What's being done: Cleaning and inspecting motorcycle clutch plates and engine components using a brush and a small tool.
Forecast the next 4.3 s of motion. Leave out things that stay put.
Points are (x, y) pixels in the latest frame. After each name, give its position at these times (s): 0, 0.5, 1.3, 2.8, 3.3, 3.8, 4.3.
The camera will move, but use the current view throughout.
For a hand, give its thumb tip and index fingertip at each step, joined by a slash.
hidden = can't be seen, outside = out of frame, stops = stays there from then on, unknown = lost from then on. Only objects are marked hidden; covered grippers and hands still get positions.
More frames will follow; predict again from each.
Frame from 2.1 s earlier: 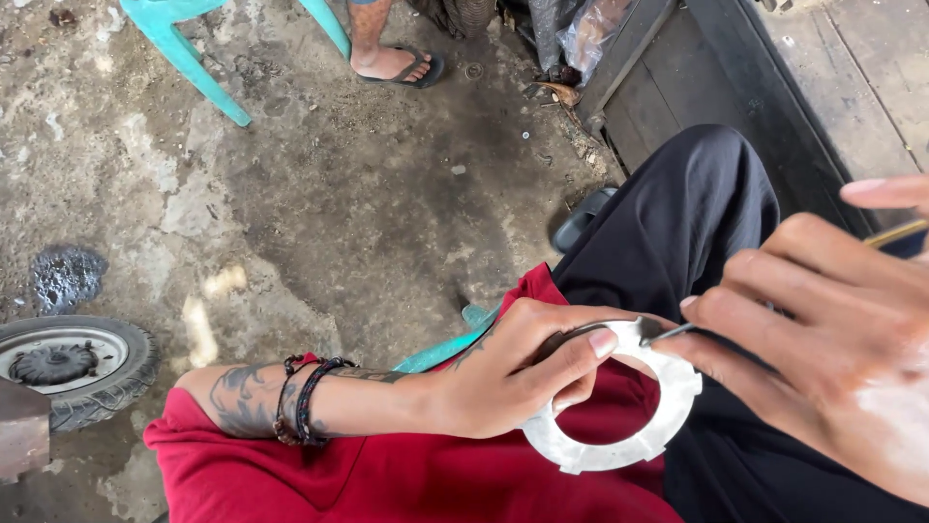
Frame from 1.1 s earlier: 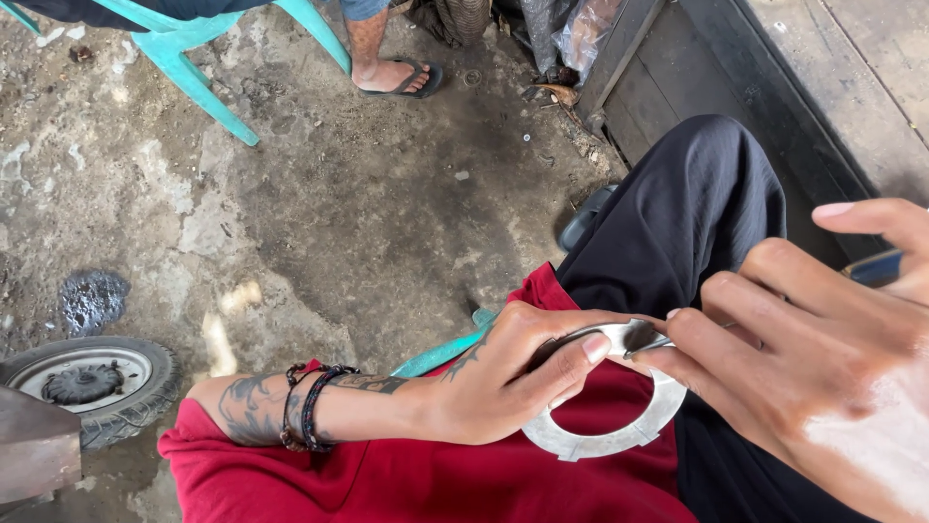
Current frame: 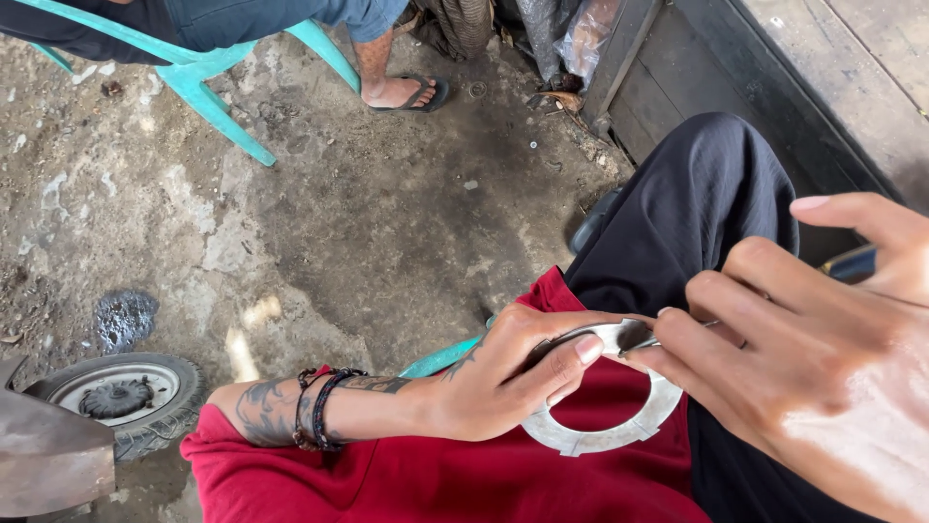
thin metal scraping blade with dark blue grip: (748, 307) (725, 313) (698, 359) (705, 364) (711, 366) (719, 375) (709, 400)
left hand: (598, 340)/(647, 339) (615, 358)/(658, 316) (595, 346)/(653, 309) (612, 355)/(656, 321) (609, 360)/(659, 324) stops
right hand: (652, 305)/(733, 332) (641, 328)/(693, 319) (672, 344)/(664, 334) (678, 343)/(688, 354) (677, 353)/(686, 355) (674, 363)/(701, 386) (681, 381)/(676, 383)

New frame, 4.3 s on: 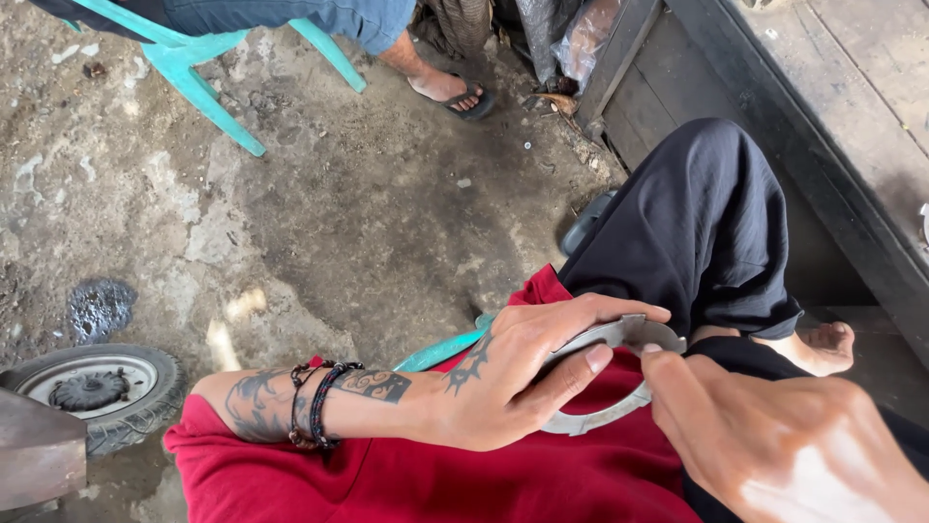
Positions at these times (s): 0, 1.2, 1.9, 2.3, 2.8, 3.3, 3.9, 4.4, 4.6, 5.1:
tabbed metal clutch plate ring: (602, 373) (609, 397) (598, 411) (595, 410) (597, 412) (601, 423) (617, 425) (607, 426) (606, 415) (619, 410)
thin metal scraping blade with dark blue grip: (704, 389) (724, 378) (736, 420) (726, 417) (730, 420) (732, 430) (743, 381) (743, 461) (739, 454) (750, 445)
left hand: (608, 351)/(660, 319) (616, 365)/(654, 343) (617, 373)/(667, 353) (615, 369)/(666, 353) (611, 374)/(666, 357) (619, 382)/(668, 369) (618, 404)/(668, 396) (619, 394)/(673, 376) (623, 411)/(668, 364) (628, 411)/(681, 353)
right hand: (677, 371)/(672, 373) (687, 352)/(694, 348) (696, 441)/(682, 376) (687, 426)/(672, 370) (693, 436)/(681, 371) (694, 431)/(681, 381) (745, 359)/(689, 330) (692, 406)/(691, 402) (684, 390)/(690, 395) (679, 397)/(691, 404)

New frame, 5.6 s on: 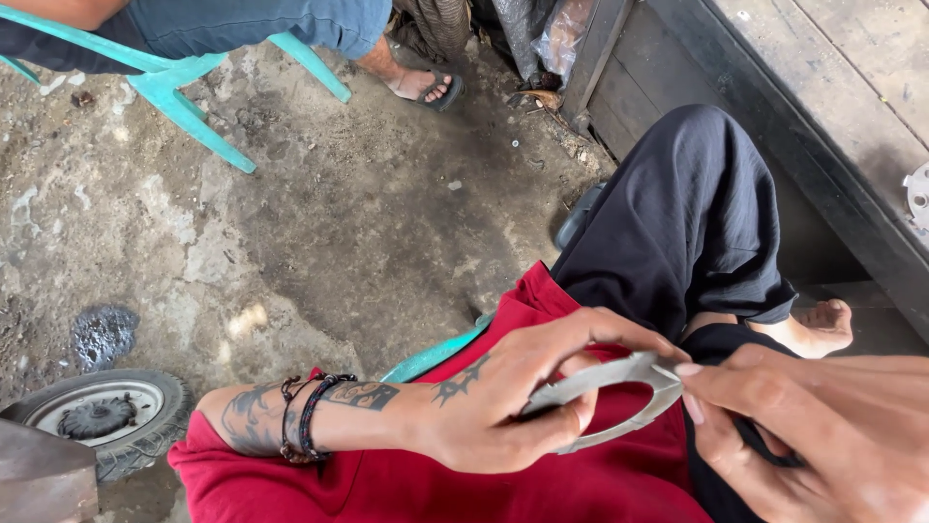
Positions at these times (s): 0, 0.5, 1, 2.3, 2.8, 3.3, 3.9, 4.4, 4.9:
tabbed metal clutch plate ring: (601, 402) (596, 401) (592, 395) (591, 390) (590, 392) (587, 395) (591, 390) (598, 381) (604, 386)
thin metal scraping blade with dark blue grip: (752, 429) (733, 411) (722, 419) (712, 418) (716, 418) (705, 441) (696, 440) (705, 414) hidden
left hand: (606, 388)/(666, 351) (593, 395)/(669, 348) (566, 394)/(668, 353) (552, 395)/(660, 336) (554, 397)/(661, 341) (549, 403)/(659, 346) (554, 390)/(662, 342) (558, 394)/(668, 342) (571, 401)/(669, 349)
right hand: (701, 382)/(685, 370) (704, 373)/(671, 369) (704, 373)/(667, 381) (685, 391)/(656, 387) (679, 394)/(665, 387) (672, 400)/(657, 379) (702, 384)/(669, 362) (705, 385)/(675, 350) (715, 371)/(696, 335)

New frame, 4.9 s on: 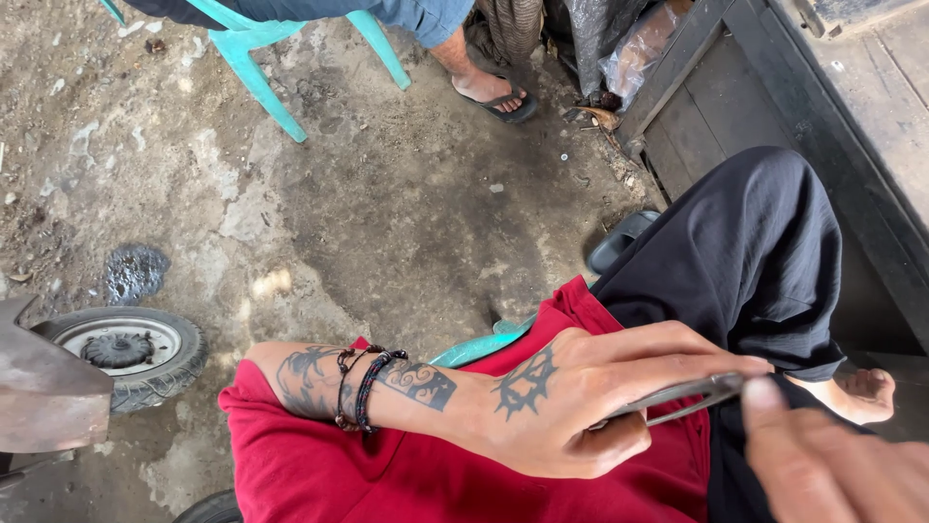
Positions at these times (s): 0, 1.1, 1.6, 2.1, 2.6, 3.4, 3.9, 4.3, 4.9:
tabbed metal clutch plate ring: (668, 402) outside outside outside outside outside outside outside outside
left hand: (627, 412)/(749, 376) outside outside outside outside outside outside outside outside
right hand: (778, 410)/(762, 370) outside outside outside outside outside outside outside outside

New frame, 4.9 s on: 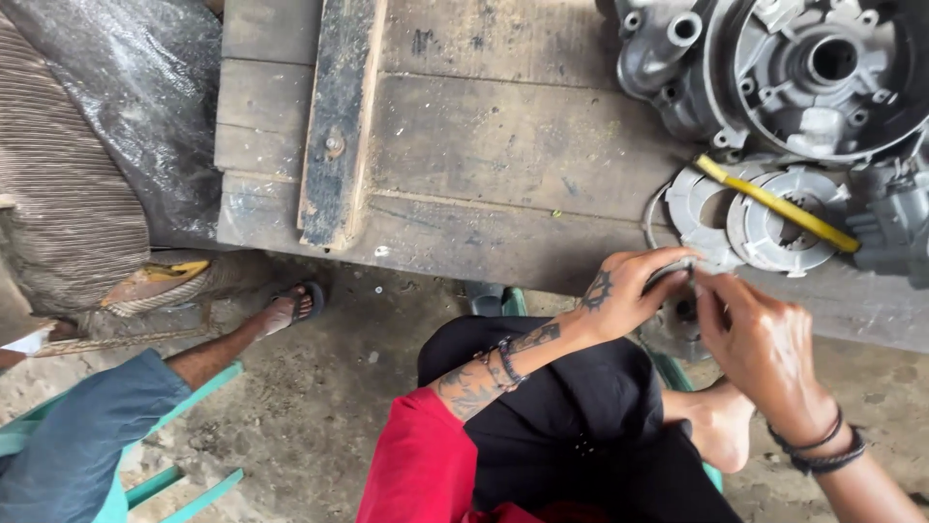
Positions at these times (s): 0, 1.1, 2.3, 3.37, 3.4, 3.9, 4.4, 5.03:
tabbed metal clutch plate ring: (682, 288) (654, 266) (665, 264) (660, 268) (660, 268) (669, 264) (678, 248) (692, 249)
left hand: (685, 271)/(700, 252) (668, 265)/(667, 217) (668, 268)/(667, 221) (664, 269)/(667, 224) (665, 269)/(668, 224) (669, 265)/(671, 221) (675, 251)/(671, 199) (673, 235)/(662, 195)
right hand: (710, 288)/(700, 277) (691, 253)/(675, 236) (683, 259)/(670, 245) (679, 259)/(665, 240) (680, 256)/(666, 240) (683, 255)/(676, 235) (723, 247)/(714, 227) (727, 232)/(749, 223)

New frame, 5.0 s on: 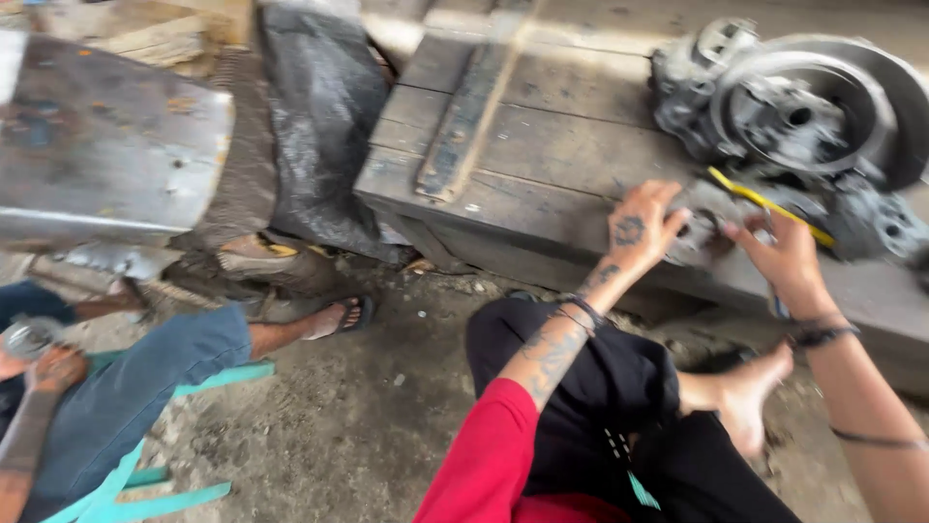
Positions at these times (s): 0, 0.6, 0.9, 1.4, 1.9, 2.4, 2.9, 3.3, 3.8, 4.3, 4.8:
tabbed metal clutch plate ring: (700, 225) (724, 332) (635, 457) outside outside outside outside outside outside outside outside
thin metal scraping blade with dark blue grip: (769, 269) (874, 341) outside outside outside outside outside outside outside outside outside
left hand: (686, 211)/(678, 186) (649, 287)/(746, 274) (567, 418)/(678, 383) outside/(693, 469) outside outside outside outside outside outside outside
right hand: (727, 226)/(744, 227) (817, 309)/(808, 281) outside outside outside outside outside outside outside outside outside

